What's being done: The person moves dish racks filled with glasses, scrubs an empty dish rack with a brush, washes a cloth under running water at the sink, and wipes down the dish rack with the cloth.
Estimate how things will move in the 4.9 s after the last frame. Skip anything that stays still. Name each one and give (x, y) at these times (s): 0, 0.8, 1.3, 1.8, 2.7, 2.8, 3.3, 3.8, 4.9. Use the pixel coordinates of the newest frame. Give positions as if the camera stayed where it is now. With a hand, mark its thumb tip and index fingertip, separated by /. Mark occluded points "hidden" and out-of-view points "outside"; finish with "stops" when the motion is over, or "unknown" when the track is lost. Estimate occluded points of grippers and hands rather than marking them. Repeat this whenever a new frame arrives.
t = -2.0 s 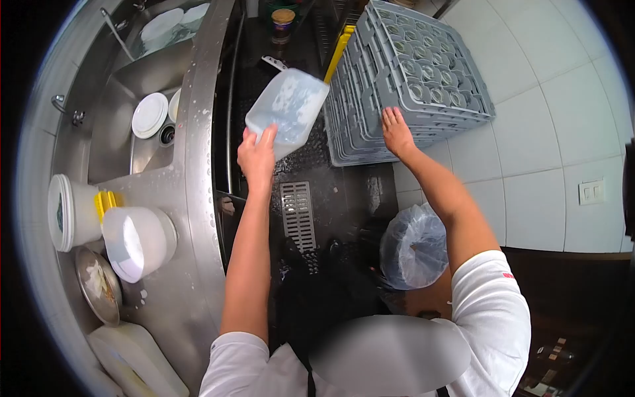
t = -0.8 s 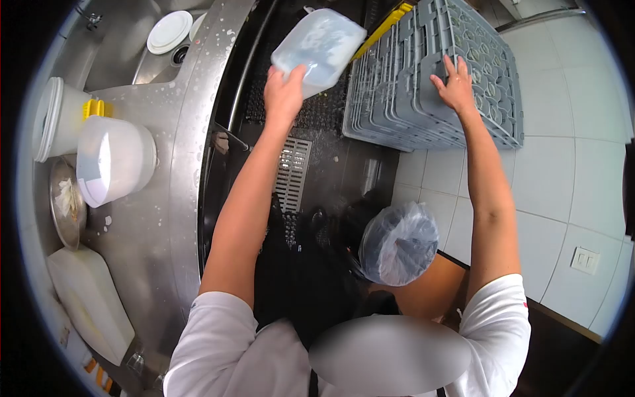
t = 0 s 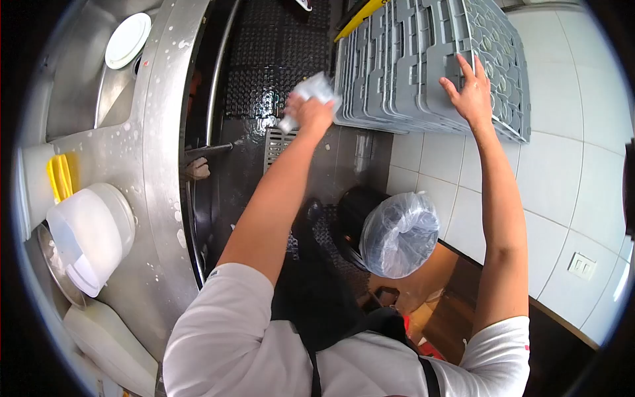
cut-open white plastic jug: (314, 96) (308, 160) (291, 166) (240, 205) (240, 286) (242, 274) (261, 256) (247, 262) (254, 216)
left hand: (330, 103)/(309, 103) (309, 173)/(298, 178) (284, 181)/(285, 182) (240, 216)/(235, 221) (241, 302)/(242, 291) (243, 294)/(244, 282) (263, 281)/(256, 272) (247, 284)/(245, 275) (247, 259)/(251, 243)
right hand: (445, 80)/(460, 55) (450, 77)/(468, 51) (399, 227)/(411, 214) (370, 309)/(372, 305) (376, 302)/(375, 299) (375, 301)/(373, 299) (375, 302)/(373, 299) (382, 303)/(373, 302) (390, 291)/(377, 290)

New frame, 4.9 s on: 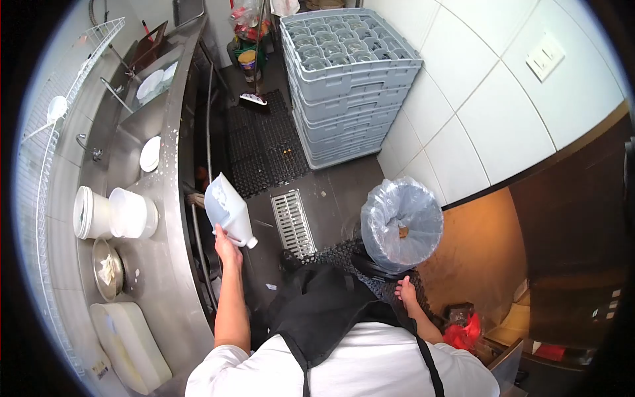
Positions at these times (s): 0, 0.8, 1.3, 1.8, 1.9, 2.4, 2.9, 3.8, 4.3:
cut-open white plastic jug: (227, 209) (183, 104) (153, 78) (142, 87) stops
yellow scrub brush: (116, 207) (116, 207) (116, 207) (116, 207) (116, 207) (114, 185) (141, 94) (96, 186) (138, 192)
round translucent plastic tub: (133, 213) (133, 213) (133, 213) (133, 213) (133, 213) (133, 213) (133, 213) (120, 223) (112, 237)
left hand: (216, 226)/(225, 225) (171, 125)/(185, 119) (150, 82)/(155, 83) (120, 120)/(112, 133) (115, 166)/(103, 178) (121, 179)/(113, 196) (134, 101)/(142, 101) (131, 218)/(129, 230) (114, 238)/(113, 252)
right hand: (406, 276)/(397, 283) (335, 192)/(334, 203) (244, 77)/(245, 87) (243, 79)/(247, 87) (242, 79)/(246, 86) (215, 65)/(219, 68) (148, 96)/(144, 87) (109, 187)/(98, 185) (148, 204)/(139, 189)

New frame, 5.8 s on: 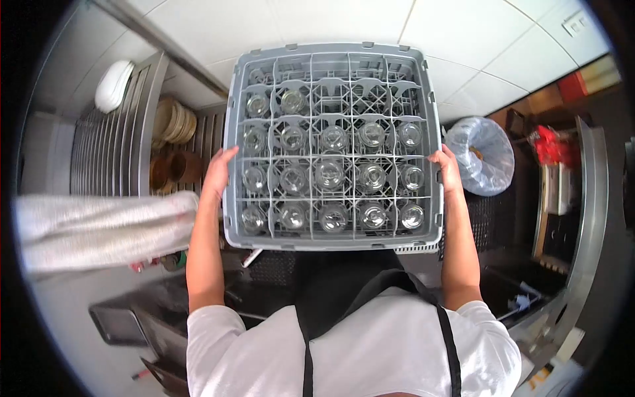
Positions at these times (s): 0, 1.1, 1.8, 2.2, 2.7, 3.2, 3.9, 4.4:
gray dish rack with glasses: (332, 149) (380, 177) (427, 215) (455, 212) (468, 228) stops
left hand: (232, 146)/(236, 150) (290, 135)/(294, 137) (381, 155)/(377, 153) (427, 128)/(424, 126) (435, 127)/(434, 134) (434, 119)/(436, 126) (437, 123)/(435, 132) (441, 124)/(435, 127)
right hand: (434, 155)/(431, 151) (464, 231)/(457, 231) (473, 288)/(469, 286) (497, 297)/(492, 294) (500, 320)/(496, 314) (500, 321)/(495, 316) (500, 317)/(497, 312) (510, 311)/(506, 304)

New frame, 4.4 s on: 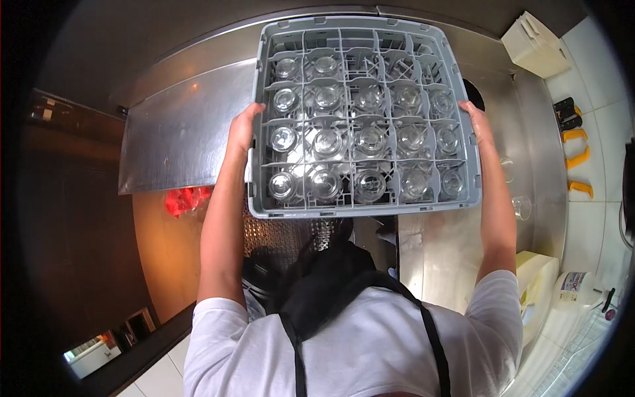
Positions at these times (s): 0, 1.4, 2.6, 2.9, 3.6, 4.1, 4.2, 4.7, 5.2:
yellow scrub brush: (525, 192) (525, 192) outside outside outside outside outside outside outside
round translucent plastic tub: (548, 190) (548, 190) (548, 190) (548, 190) outside outside outside outside hidden
left hand: (261, 104)/(265, 113) (267, 392)/(270, 391) outside outside outside outside outside outside outside
right hand: (462, 102)/(457, 107) (199, 333)/(205, 328) outside outside outside outside outside outside outside

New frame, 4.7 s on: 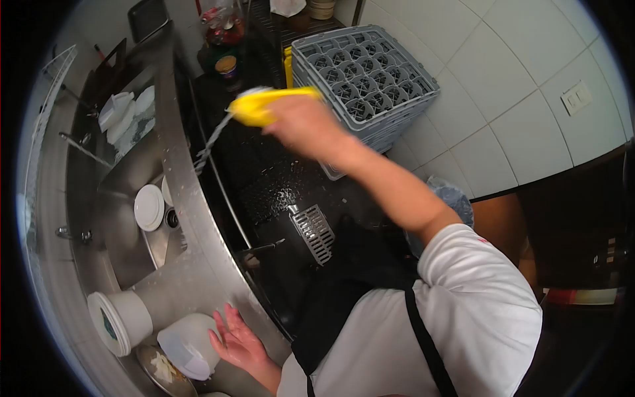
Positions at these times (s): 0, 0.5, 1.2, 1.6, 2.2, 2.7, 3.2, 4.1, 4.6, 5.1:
yellow scrub brush: (272, 104) (401, 72) (407, 54) (385, 34) (387, 38) (381, 32) (389, 39) (424, 69) (233, 122) (141, 302)
left hand: (208, 329)/(214, 310) (312, 108)/(292, 95) (364, 41)/(361, 26) (367, 51)/(361, 37) (367, 51)/(361, 38) (366, 51)/(360, 39) (366, 50)/(360, 39) (368, 55)/(363, 41) (368, 55)/(365, 40) (330, 154)/(351, 167)
right hand: (269, 130)/(273, 118) (397, 75)/(403, 70) (402, 53)/(410, 53) (382, 34)/(388, 33) (384, 34)/(392, 38) (378, 29)/(386, 33) (384, 34)/(393, 39) (430, 65)/(428, 76) (231, 161)/(235, 201) (156, 351)/(164, 342)

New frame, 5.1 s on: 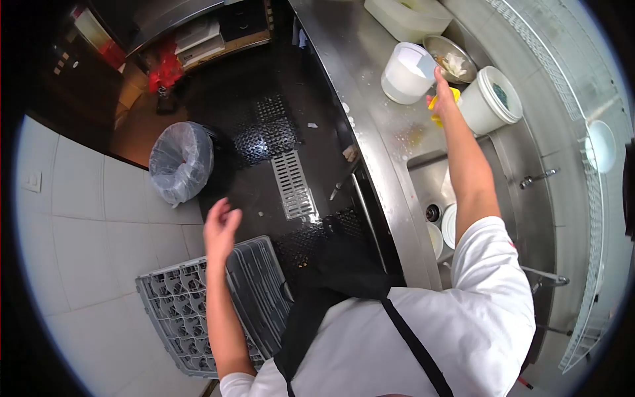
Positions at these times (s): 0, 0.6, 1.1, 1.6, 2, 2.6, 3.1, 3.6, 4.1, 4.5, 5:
yellow scrub brush: (443, 104) (446, 120) (400, 99) (200, 252) (194, 383) (228, 362) outside (166, 322) (172, 326) (159, 334) (152, 308)
round translucent plastic tub: (409, 72) (402, 88) (360, 105) (197, 304) (211, 377) (207, 378) outside outside outside stops
left hand: (238, 213)/(225, 200) (421, 87)/(382, 85) (342, 115)/(339, 142) (210, 313)/(195, 309) (227, 368)/(226, 374) (221, 373)/(225, 375) (218, 389)/(212, 392) outside outside (210, 362)/(199, 379) (211, 363)/(198, 377)
right hand: (435, 66)/(432, 80) (437, 105)/(433, 104) (397, 111)/(389, 97) (214, 269)/(206, 258) (202, 382)/(198, 381) (226, 356)/(223, 355) outside/(163, 395) (167, 327)/(166, 320) (174, 330)/(164, 323) (165, 332)/(155, 330) (156, 302)/(145, 309)

